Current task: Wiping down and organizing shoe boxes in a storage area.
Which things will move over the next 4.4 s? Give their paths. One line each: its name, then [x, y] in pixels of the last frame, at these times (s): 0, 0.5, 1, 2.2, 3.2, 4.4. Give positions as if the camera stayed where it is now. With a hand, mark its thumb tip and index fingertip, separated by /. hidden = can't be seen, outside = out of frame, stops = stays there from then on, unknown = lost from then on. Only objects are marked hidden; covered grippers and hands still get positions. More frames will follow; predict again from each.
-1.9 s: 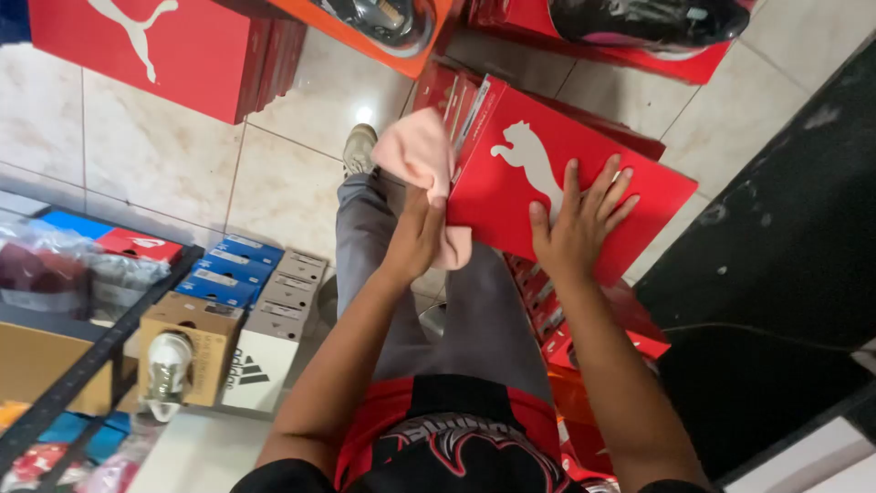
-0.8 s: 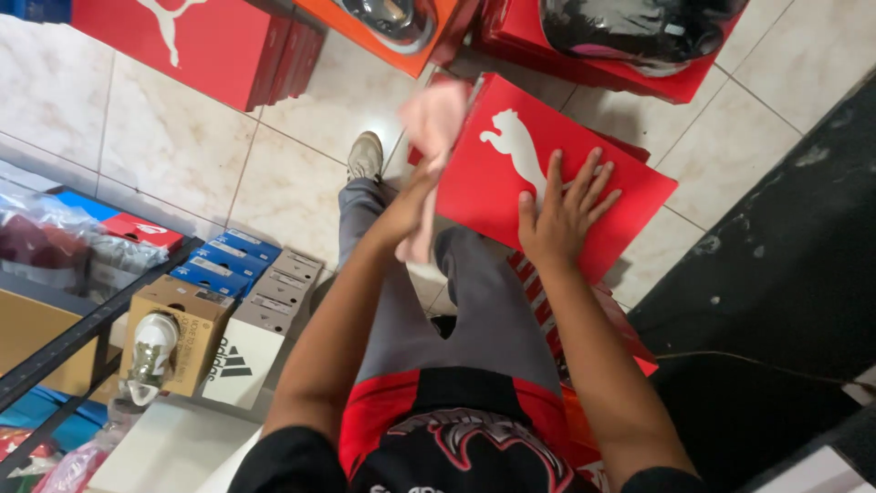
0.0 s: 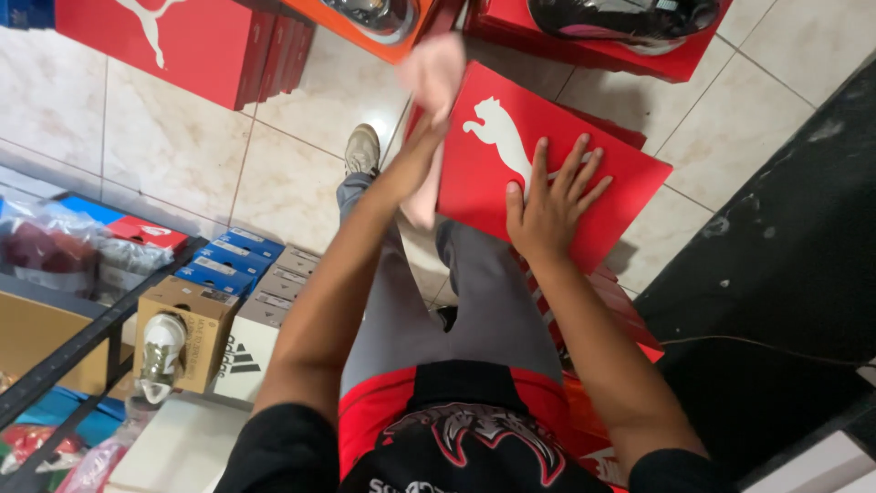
pink cloth: [431, 93] [402, 155] [659, 246] [575, 281] [566, 282] [570, 272]
red Puma shoe box: [547, 167] [540, 176] [620, 216] [571, 213] [567, 215] [576, 226]
left hand: [450, 123]/[437, 103] [413, 182]/[418, 170] [626, 300]/[638, 263] [625, 206]/[672, 195] [628, 205]/[662, 179] [641, 215]/[651, 189]
right hand: [509, 179]/[543, 138] [500, 184]/[531, 144] [586, 277]/[630, 272] [563, 281]/[566, 263] [562, 289]/[545, 270] [609, 272]/[617, 260]

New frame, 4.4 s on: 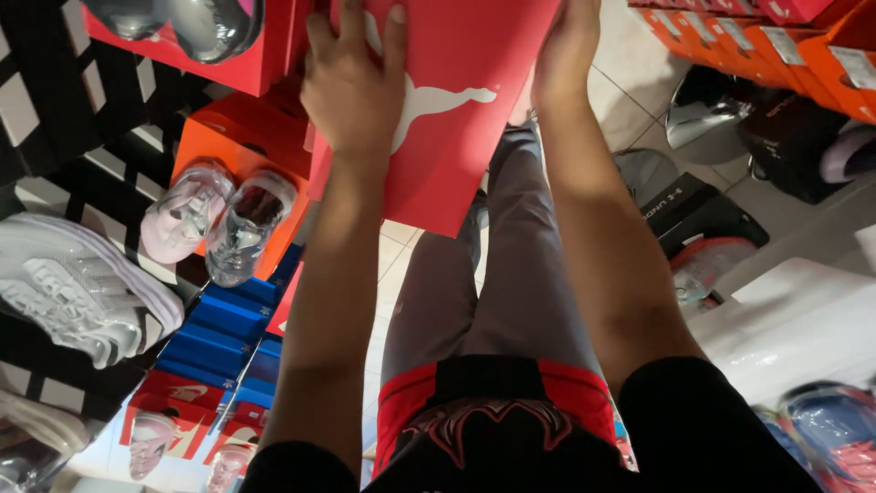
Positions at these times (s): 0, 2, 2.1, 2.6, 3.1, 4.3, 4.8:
pink cloth: [526, 99] outside outside [91, 78] [76, 41] [50, 6] outside
red Puma shoe box: [431, 96] [178, 38] [192, 20] [164, 3] [154, 10] outside [100, 6]
left hand: [395, 14]/outside outside/[37, 78] [11, 107]/[46, 82] outside/[1, 64] outside outside/[4, 63] outside
right hand: [563, 17]/outside outside [199, 94]/[149, 47] [174, 121]/[154, 112] [146, 69]/[104, 63] [139, 88]/[89, 61] outside

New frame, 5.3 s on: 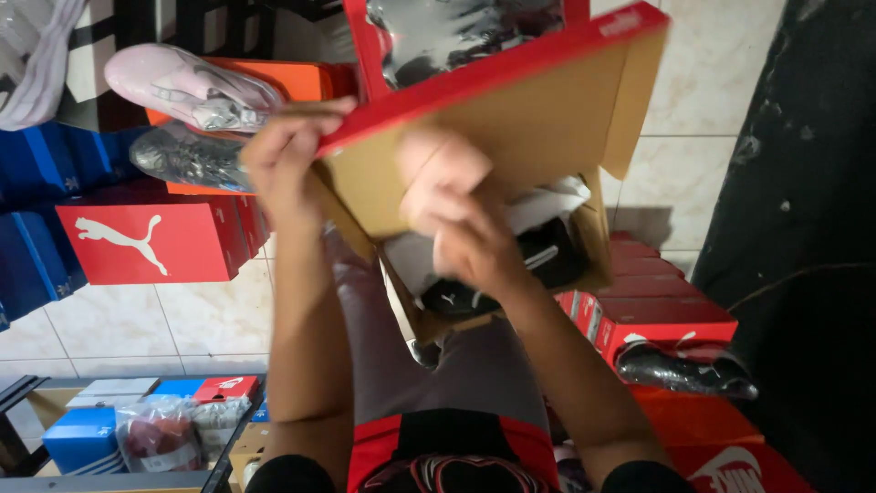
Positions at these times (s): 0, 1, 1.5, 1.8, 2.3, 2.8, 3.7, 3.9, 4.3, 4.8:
pink cloth: [442, 178] [563, 241] [836, 276] [789, 270] [746, 249] [708, 237] [684, 320] [445, 348] [302, 361] [259, 319]
red Puma shoe box: [486, 192] [490, 264] [699, 273] [729, 235] [682, 237] [652, 236] [631, 242] stops
red Puma shoe box: [144, 242] [144, 242] [144, 242] [144, 242] [144, 242] [144, 242] [144, 242] [144, 242] [144, 242] [198, 317]
left hand: [318, 140]/[336, 127] [418, 301]/[411, 280] [650, 277]/[628, 250] [709, 194]/[678, 184] [648, 218]/[627, 214] [615, 228]/[610, 220] [576, 368]/[572, 345] [281, 427]/[299, 403] [123, 388]/[98, 384] [148, 333]/[113, 338]
right hand: [456, 230]/[439, 216] [566, 247]/[589, 208] [832, 282]/[825, 274] [821, 254]/[853, 260] [755, 234]/[756, 233] [708, 236]/[736, 217] [691, 355]/[691, 330] [488, 359]/[473, 348] [310, 353]/[312, 336] [252, 305]/[258, 303]

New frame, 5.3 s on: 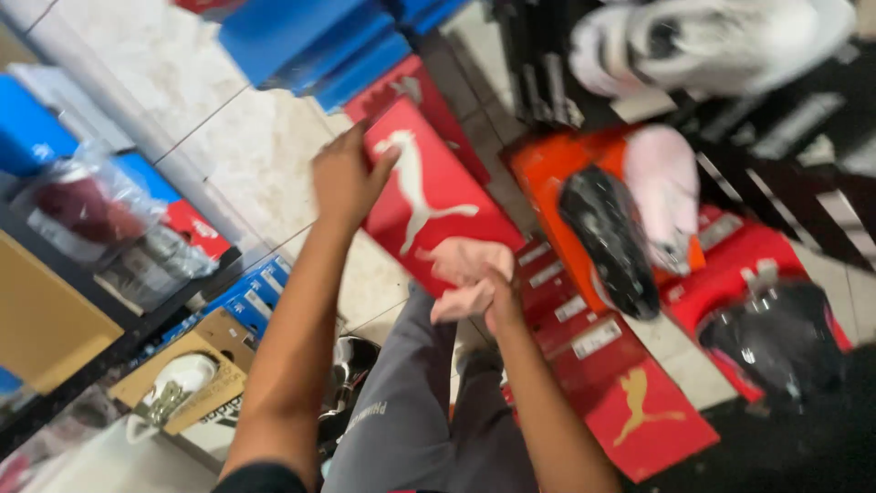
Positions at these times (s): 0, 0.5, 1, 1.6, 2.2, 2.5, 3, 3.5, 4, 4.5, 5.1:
pink cloth: [468, 274] [600, 457] outside [681, 430] [716, 484] [671, 412] [648, 390] [686, 433] [725, 467] [686, 434] [665, 407]
red Puma shoe box: [427, 203] [542, 363] [619, 416] [633, 432] [626, 427] [643, 439] [629, 422] [622, 414] [626, 418] [629, 423] [634, 426]
left hand: [398, 154]/[368, 130] [561, 397]/[535, 343] [623, 430]/[596, 376] [607, 426]/[628, 392] [622, 436]/[638, 384] [613, 430]/[638, 386] [617, 400]/[624, 366] [626, 399]/[618, 360] [632, 406]/[627, 367] [637, 410]/[634, 371] [634, 409]/[635, 372]
right hand: [486, 265]/[493, 257] [627, 459]/[631, 448] outside [628, 460]/[648, 444] [669, 462]/[700, 463] [627, 429]/[653, 415] [641, 396]/[650, 369] [689, 428]/[680, 394] [718, 468]/[715, 436] [687, 434]/[686, 414] [659, 402]/[673, 382]

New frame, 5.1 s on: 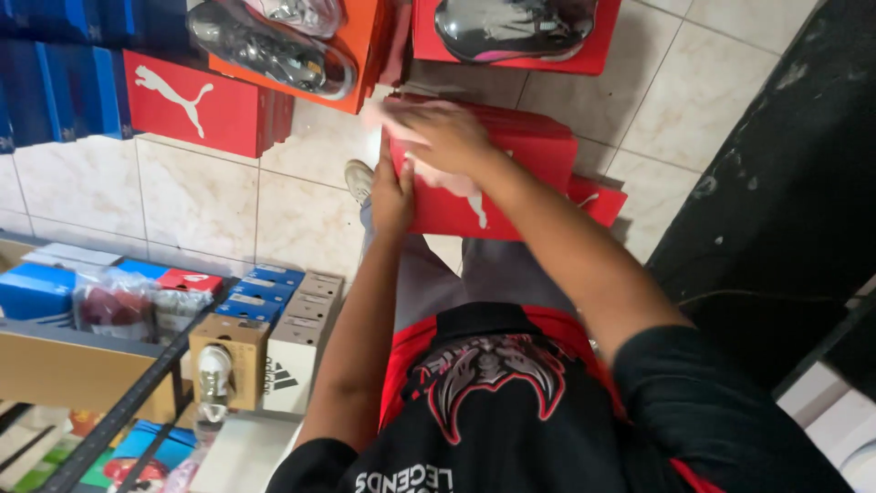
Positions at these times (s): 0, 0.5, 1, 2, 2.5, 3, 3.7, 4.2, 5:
pink cloth: [422, 144] [442, 125] [463, 128] [484, 130] [485, 122] [431, 121] [529, 108] [556, 140] [534, 228]
red Puma shoe box: [482, 185] [471, 173] [476, 168] [479, 165] [479, 164] [489, 158] [495, 154] [471, 160] [479, 159]
left hand: [407, 168]/[384, 141] [384, 146]/[378, 118] [388, 153]/[371, 107] [388, 152]/[373, 103] [386, 150]/[371, 104] [389, 146]/[373, 95] [408, 136]/[398, 113] [421, 136]/[386, 120] [418, 128]/[387, 115]
right hand: [407, 143]/[405, 119] [410, 159]/[412, 120] [414, 148]/[437, 127] [434, 154]/[460, 127] [477, 152]/[475, 116] [389, 156]/[406, 116] [478, 153]/[481, 119] [538, 141]/[593, 110] [541, 199]/[539, 198]

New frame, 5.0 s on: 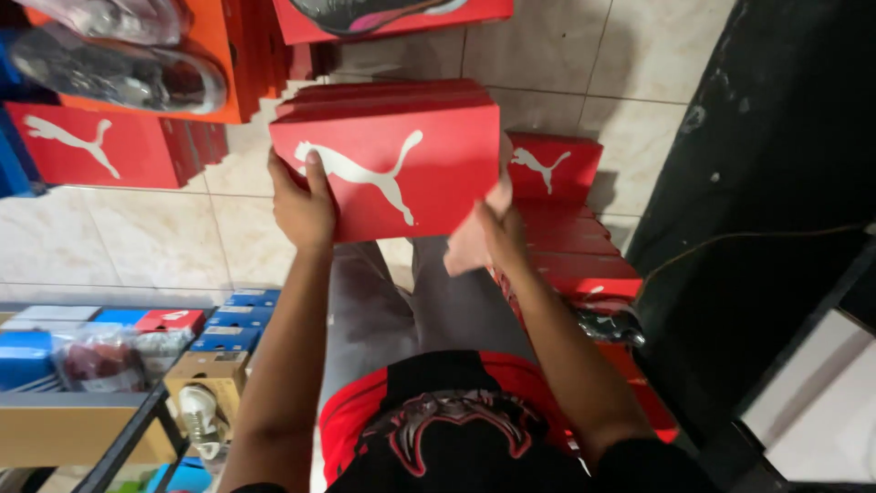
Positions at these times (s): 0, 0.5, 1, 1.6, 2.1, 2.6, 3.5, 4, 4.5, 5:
pink cloth: [476, 233] [474, 223] [515, 239] [569, 216] [499, 228] [376, 247] [378, 316] [398, 172] [336, 205] [335, 222]
red Puma shoe box: [390, 173] [383, 175] [478, 179] [496, 177] [491, 184] [494, 181] [467, 177] [424, 166] [402, 160] [392, 154]
left hand: [308, 153]/[272, 144] [306, 151]/[270, 144] [441, 153]/[426, 113] [489, 144]/[468, 126] [486, 143]/[465, 123] [489, 145]/[462, 132] [464, 153]/[440, 129] [407, 229]/[408, 166] [308, 163]/[308, 167] [310, 185]/[324, 194]
right hand: [475, 201]/[479, 196] [470, 197]/[477, 194] [499, 240]/[496, 241] [555, 219]/[554, 207] [507, 217]/[484, 225] [386, 236]/[382, 231] [387, 302]/[384, 300] [486, 202]/[421, 192] [393, 167]/[406, 102] [385, 165]/[401, 98]

